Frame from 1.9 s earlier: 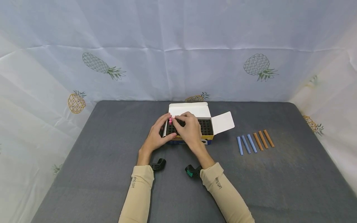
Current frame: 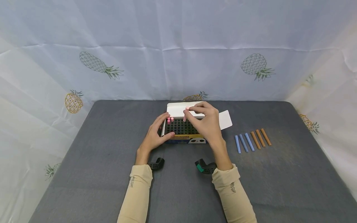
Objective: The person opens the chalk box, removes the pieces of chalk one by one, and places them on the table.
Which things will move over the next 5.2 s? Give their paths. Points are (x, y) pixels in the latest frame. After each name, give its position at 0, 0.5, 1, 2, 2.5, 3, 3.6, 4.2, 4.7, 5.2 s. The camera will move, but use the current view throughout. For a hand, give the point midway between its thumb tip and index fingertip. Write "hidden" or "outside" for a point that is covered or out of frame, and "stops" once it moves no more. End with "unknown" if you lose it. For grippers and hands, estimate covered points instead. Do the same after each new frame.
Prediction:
pink chalk stick: (186, 114) (192, 114) (199, 112) (224, 108) (235, 108) (249, 110) (268, 117) (279, 125) (284, 139) (280, 139)
right hand: (186, 111) (193, 111) (201, 109) (229, 104) (240, 103) (255, 104) (275, 111) (288, 121) (291, 132) (288, 133)

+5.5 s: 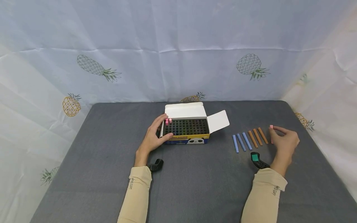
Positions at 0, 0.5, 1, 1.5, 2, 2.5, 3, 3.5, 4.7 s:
right hand: (277, 129) (272, 129) (271, 130) (271, 129) (272, 125) (265, 118) (252, 110) (240, 107) (217, 107)

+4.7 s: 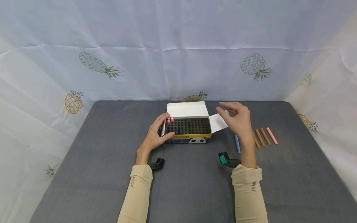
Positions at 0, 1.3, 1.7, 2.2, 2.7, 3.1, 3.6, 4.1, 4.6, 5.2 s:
pink chalk stick: (172, 120) (172, 120) (172, 120) (172, 119) (172, 118) (171, 117) (172, 115) (176, 117) (186, 115) (201, 111)
right hand: (220, 106) (182, 116) (172, 121) (170, 120) (171, 118) (170, 114) (170, 114) (175, 115) (187, 113) (201, 109)

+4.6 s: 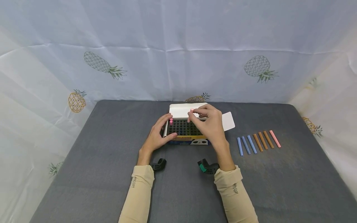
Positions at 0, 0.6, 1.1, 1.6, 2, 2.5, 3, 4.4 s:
pink chalk stick: (190, 116) (204, 113) (212, 111) (225, 110) (235, 109) (244, 110) (254, 112) (273, 125)
right hand: (190, 114) (205, 111) (213, 111) (228, 108) (239, 107) (247, 107) (260, 107) (279, 120)

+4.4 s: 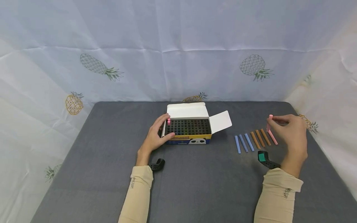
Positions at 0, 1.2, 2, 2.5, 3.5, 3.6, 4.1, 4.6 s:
pink chalk stick: (269, 123) (277, 134) stops
right hand: (274, 118) (280, 130) (279, 132) (281, 129) (284, 114) (282, 113) (270, 109) (257, 108)

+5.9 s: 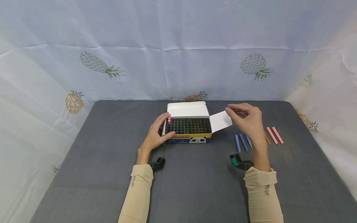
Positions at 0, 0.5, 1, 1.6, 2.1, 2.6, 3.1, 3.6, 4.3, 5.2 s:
right hand: (229, 108) (219, 107) (210, 108) (195, 110) (181, 113) (168, 118) (168, 120) (168, 122) (168, 120) (166, 115)

